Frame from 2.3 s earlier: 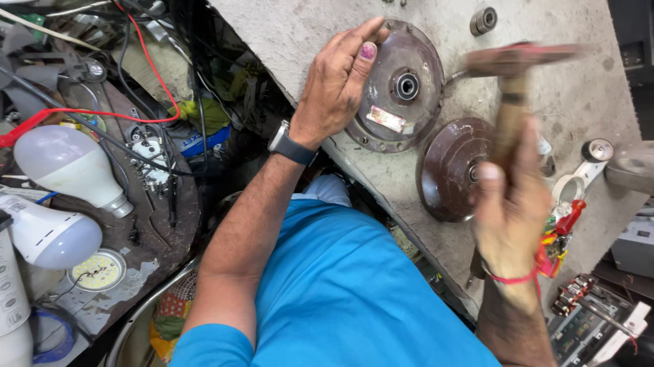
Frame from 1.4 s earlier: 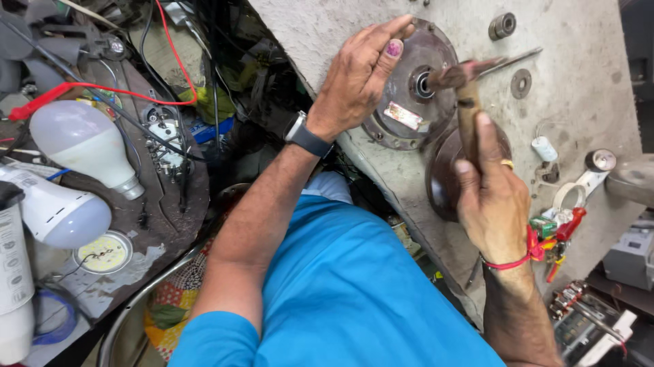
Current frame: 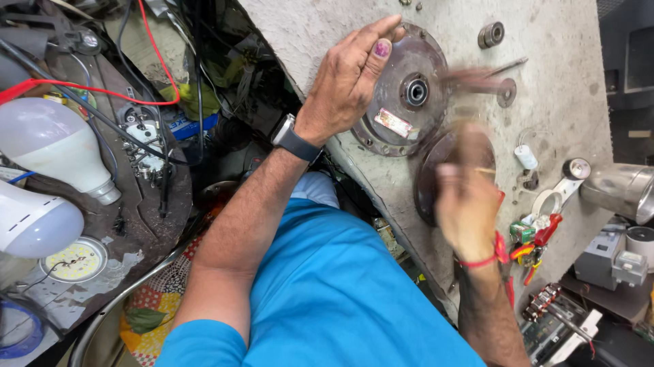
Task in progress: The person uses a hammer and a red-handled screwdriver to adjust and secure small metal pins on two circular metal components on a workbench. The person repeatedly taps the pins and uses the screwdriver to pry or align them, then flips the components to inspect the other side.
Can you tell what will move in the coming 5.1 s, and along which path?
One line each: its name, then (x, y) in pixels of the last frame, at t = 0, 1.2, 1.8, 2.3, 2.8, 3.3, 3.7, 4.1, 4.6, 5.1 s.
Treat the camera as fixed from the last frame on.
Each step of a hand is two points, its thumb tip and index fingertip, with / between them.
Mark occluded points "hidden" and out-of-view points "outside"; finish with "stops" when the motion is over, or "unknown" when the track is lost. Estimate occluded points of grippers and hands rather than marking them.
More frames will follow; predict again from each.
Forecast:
wooden-handled hammer: (472, 143) (491, 135) (531, 156) (512, 136) (552, 214) (555, 140) stops
small round metal plate with holes: (507, 93) (507, 93) (507, 93) (507, 93) (507, 93) (507, 93) (512, 95) (514, 79) (436, 76) (427, 87)
left hand: (386, 49)/(398, 18) (391, 42)/(402, 12) (394, 44)/(406, 13) (391, 45)/(403, 17) (392, 137)/(400, 104) (393, 148)/(396, 124) (364, 87)/(366, 80) (369, 89)/(371, 76) (381, 114)/(390, 83) (382, 117)/(393, 92)
right hand: (470, 164)/(532, 130) (474, 167)/(521, 120) (502, 178)/(565, 145) (487, 160)/(537, 124) (518, 223)/(550, 212) (532, 160)/(552, 143) (477, 121)/(501, 102) (472, 120)/(485, 103) (403, 124)/(421, 87) (404, 128)/(415, 97)

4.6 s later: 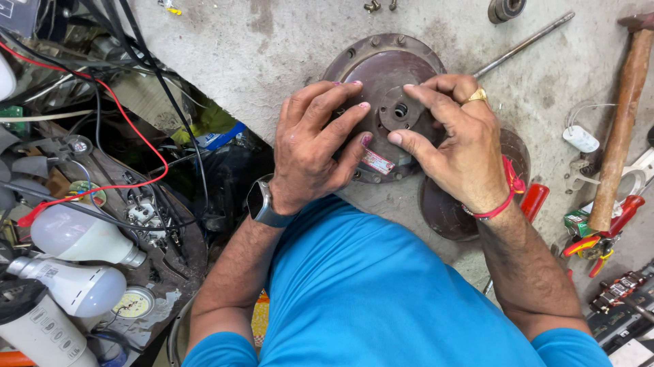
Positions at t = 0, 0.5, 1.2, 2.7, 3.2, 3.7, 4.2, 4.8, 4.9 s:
small metal screw: (393, 4) hidden hidden (408, 84) (399, 98) stops
small metal screw: (375, 4) hidden hidden hidden (343, 107) (342, 105) (373, 131) (410, 162) (410, 158)
left hand: (363, 137)/(364, 106) (367, 138)/(372, 112) (380, 144)/(380, 109) unknown
right hand: (395, 139)/(411, 92) (397, 143)/(404, 108) (395, 143)/(432, 97) (421, 86)/(416, 77) (429, 99)/(406, 91) (414, 97)/(412, 86) (398, 91)/(428, 93) (410, 171)/(417, 158) (412, 171)/(419, 160)

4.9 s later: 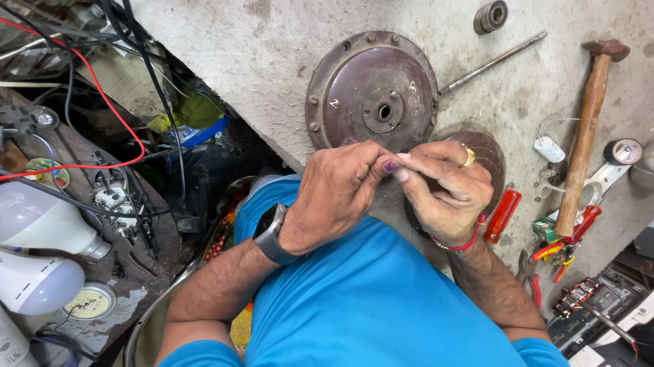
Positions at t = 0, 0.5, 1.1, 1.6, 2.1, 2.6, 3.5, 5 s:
small metal screw: (396, 157) (418, 123) (400, 124) (397, 123) (399, 122) (399, 122) hidden hidden
small metal screw: hidden hidden hidden hidden hidden hidden (338, 103) (376, 114)
left hand: (396, 161)/(385, 165) (380, 139)/(377, 85) (383, 135)/(379, 94) (382, 134)/(379, 93) (382, 134)/(379, 91) (381, 134)/(378, 91) (318, 94)/(343, 49) (387, 149)/(357, 60)
right hand: (398, 170)/(406, 158) (425, 130)/(430, 123) (412, 129)/(410, 119) (403, 138)/(399, 124) (409, 127)/(405, 116) (401, 127)/(408, 121) (387, 129)/(397, 112) (381, 125)/(386, 113)

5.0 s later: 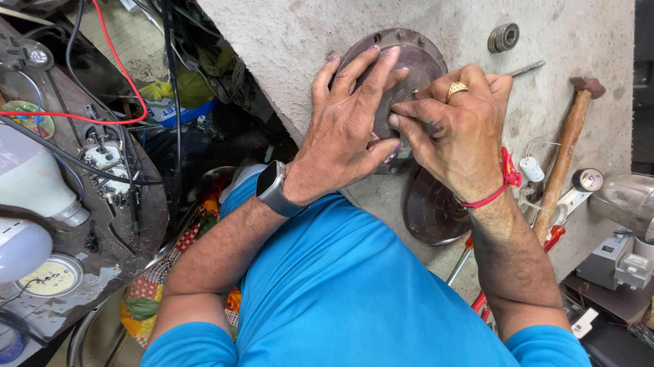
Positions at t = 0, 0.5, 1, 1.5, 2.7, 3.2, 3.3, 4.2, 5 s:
red-handled screwdriver: (470, 245) (470, 245) (470, 245) (461, 251) (533, 99) (525, 104) (526, 100) (513, 81) (527, 130)
left hand: (398, 147)/(392, 53) (388, 134)/(391, 96) (376, 124)/(373, 110) (373, 116)/(350, 109) (395, 132)/(395, 79) (396, 128)/(395, 87) stops
right hand: (395, 123)/(402, 112) (434, 160)/(463, 133) (494, 273)/(501, 273) (436, 256)/(438, 264) (455, 85)/(471, 86) (447, 89)/(470, 83) (447, 87)/(469, 83) (444, 81)/(454, 74) (457, 118)/(466, 115)

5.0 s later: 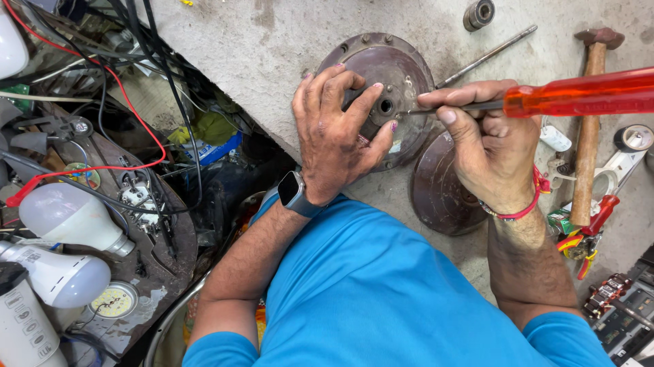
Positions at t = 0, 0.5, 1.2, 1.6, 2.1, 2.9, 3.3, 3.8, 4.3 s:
red-handled screwdriver: (516, 102) (516, 108) (508, 125) (516, 112) (514, 110) (498, 107) (501, 106) (498, 109) (487, 111)
left hand: (391, 126)/(379, 89) (392, 127)/(380, 89) (392, 127)/(379, 88) (392, 126)/(378, 88) (389, 126)/(377, 97) (384, 120)/(376, 108) (384, 119)/(376, 109) (385, 119)/(378, 110) (399, 129)/(386, 107)
right hand: (448, 106)/(455, 101) (448, 113)/(460, 107) (436, 112)/(457, 105) (436, 113)/(446, 106) (432, 112)/(447, 106) (420, 106)/(440, 99) (421, 104)/(441, 99) (422, 107)/(441, 97) (400, 109)/(431, 103)

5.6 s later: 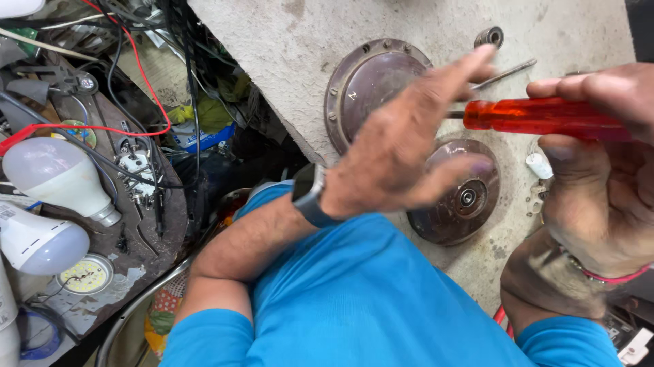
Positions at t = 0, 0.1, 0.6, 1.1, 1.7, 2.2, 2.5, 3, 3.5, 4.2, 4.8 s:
red-handled screwdriver: (480, 115) (551, 116) (442, 116) (528, 101) (520, 67) (512, 72) (507, 76) (507, 91) (524, 107) (512, 105) (505, 141)
left hand: (479, 163)/(469, 72) (530, 177)/(519, 81) (582, 123)/(597, 100) (533, 128)/(572, 60) (446, 86)/(450, 79) (445, 91)/(446, 82) (430, 86)/(436, 84) (416, 98)/(429, 94) (445, 121)/(452, 115) (436, 121)/(444, 114) (404, 131)/(435, 123)
right hand: (570, 118)/(609, 74) (579, 120)/(622, 74) (575, 155)/(590, 104) (556, 86)/(566, 45) (607, 94)/(604, 61) (602, 97)/(586, 71) (635, 68)/(595, 52) (647, 88)/(600, 85) outside/(611, 111) (622, 100)/(589, 105) (586, 206)/(562, 188)

